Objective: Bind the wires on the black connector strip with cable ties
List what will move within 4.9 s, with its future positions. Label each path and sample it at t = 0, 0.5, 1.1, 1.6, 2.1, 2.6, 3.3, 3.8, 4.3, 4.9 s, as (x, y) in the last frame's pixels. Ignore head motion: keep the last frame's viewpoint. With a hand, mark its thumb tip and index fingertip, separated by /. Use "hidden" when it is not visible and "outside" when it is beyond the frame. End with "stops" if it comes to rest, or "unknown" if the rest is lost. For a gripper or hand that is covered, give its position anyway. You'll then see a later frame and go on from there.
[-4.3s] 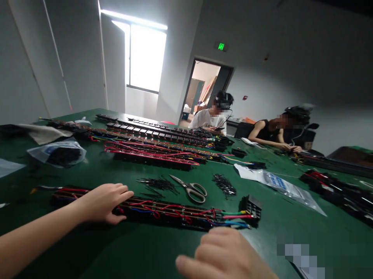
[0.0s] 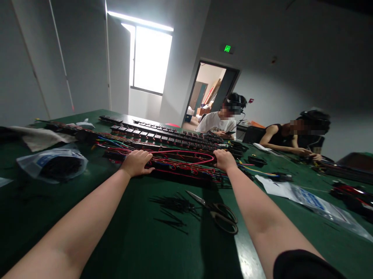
black connector strip with bundled red wires: (168, 163) (167, 162) (165, 161) (166, 161) (166, 161) (167, 163) (176, 176) stops
black connector strip with loose red wire loops: (170, 154) (170, 155) (169, 155) (168, 155) (169, 154) (182, 140) (192, 144) (198, 144) (165, 163) (113, 181)

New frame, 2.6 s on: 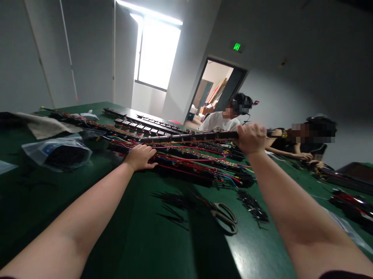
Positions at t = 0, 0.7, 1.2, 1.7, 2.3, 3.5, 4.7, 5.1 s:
black connector strip with bundled red wires: (171, 160) (175, 168) stops
black connector strip with loose red wire loops: (186, 138) (197, 142) (202, 142) (176, 165) (117, 188) (137, 261) (143, 268) (142, 255)
left hand: (153, 159)/(154, 152) (163, 148)/(162, 143) unknown
right hand: (232, 136)/(237, 130) (299, 163)/(303, 159) (261, 202)/(272, 193) (226, 249)/(207, 234) (249, 170)/(222, 165) (243, 250)/(234, 252) outside outside

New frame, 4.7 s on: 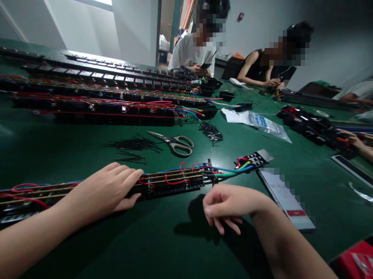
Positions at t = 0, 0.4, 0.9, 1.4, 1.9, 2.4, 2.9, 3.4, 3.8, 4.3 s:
black connector strip with loose red wire loops: (102, 194) (98, 187) (99, 178) (109, 175) (115, 174) (90, 173) (59, 176) (44, 181) (57, 181) (63, 188)
left hand: (137, 188)/(141, 174) (140, 183)/(145, 168) (139, 176)/(144, 161) (139, 175)/(134, 159) (138, 185)/(135, 165) (95, 187)/(100, 165) (102, 181)/(104, 170) (81, 185)/(83, 175) (117, 175)/(112, 171) (129, 179)/(117, 178)
right hand: (199, 212)/(212, 222) (198, 215)/(192, 215) (167, 176)/(162, 168) (174, 169)/(180, 153) (177, 167)/(178, 157) (179, 165)/(179, 153) (177, 169)/(176, 163) (173, 173)/(174, 170) (172, 175)/(174, 171) (162, 181)/(163, 167)

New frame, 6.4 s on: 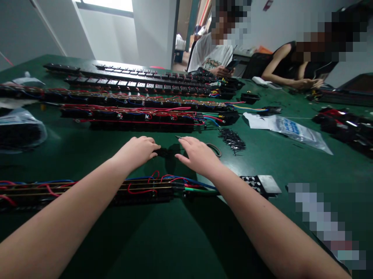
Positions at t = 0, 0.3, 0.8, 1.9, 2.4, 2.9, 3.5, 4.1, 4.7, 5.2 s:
bunch of long black cable ties: (162, 153) (155, 153) (141, 153) (138, 156) (145, 156) (146, 155) (148, 152) stops
left hand: (156, 152)/(160, 149) (152, 151)/(155, 145) (137, 151)/(132, 140) (141, 160)/(131, 142) (139, 162)/(144, 143) (146, 162)/(144, 144) (146, 161)/(146, 138) (145, 162)/(144, 144) (145, 161)/(146, 143) (147, 163)/(147, 146)
right hand: (177, 154)/(179, 141) (146, 162)/(155, 138) (143, 157)/(145, 139) (138, 161)/(140, 141) (136, 161)/(142, 141) (138, 158)/(146, 140) (143, 158)/(150, 139) (136, 158)/(144, 140) (136, 156)/(148, 138) (136, 156)/(147, 139)

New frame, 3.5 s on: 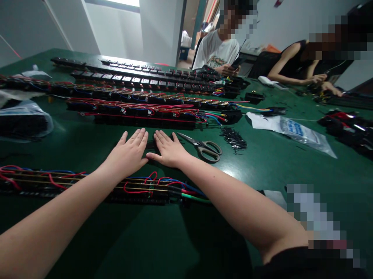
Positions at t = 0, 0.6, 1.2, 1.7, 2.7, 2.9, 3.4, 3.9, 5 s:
bunch of long black cable ties: (150, 146) (147, 148) (148, 147) (149, 147) (163, 143) (164, 144) (167, 144) (168, 143) (159, 143)
left hand: (148, 156)/(148, 134) (147, 156)/(146, 139) (147, 156)/(148, 138) (148, 158)/(149, 141) (130, 151)/(134, 135) (133, 151)/(136, 140) (132, 145)/(135, 145) (129, 143)/(130, 145) (130, 142)/(126, 142)
right hand: (145, 153)/(153, 135) (138, 152)/(146, 135) (138, 150)/(151, 134) (138, 150)/(150, 134) (162, 144)/(166, 131) (163, 144)/(166, 132) (169, 139)/(170, 131) (170, 137)/(171, 131) (158, 132)/(159, 127)

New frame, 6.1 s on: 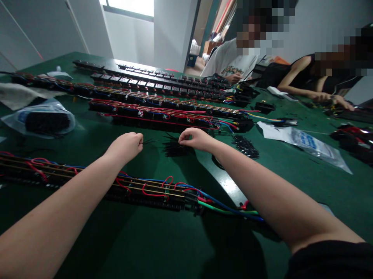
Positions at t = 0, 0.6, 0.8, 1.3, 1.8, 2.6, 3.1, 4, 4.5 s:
black connector strip with loose red wire loops: (121, 187) (121, 187) (121, 187) (121, 187) (121, 187) (121, 187) (121, 187) (119, 179) (122, 175)
thin black cable tie: (147, 143) (148, 142) (150, 144) (153, 148) (155, 145) (149, 161) (167, 152) hidden hidden
left hand: (139, 144)/(140, 146) (140, 145)/(141, 147) (141, 149)/(141, 150) (153, 146)/(152, 149) (158, 146)/(156, 144) (141, 157)/(141, 159) (158, 154)/(156, 155) (176, 150)/(181, 133) (172, 179)/(172, 166)
right hand: (177, 143)/(175, 138) (179, 139)/(179, 136) (184, 141)/(180, 141) (151, 141)/(150, 143) (151, 144)/(152, 145) (204, 185)/(202, 178) (204, 198)/(200, 189) (182, 190)/(189, 181) (189, 178)/(195, 177)

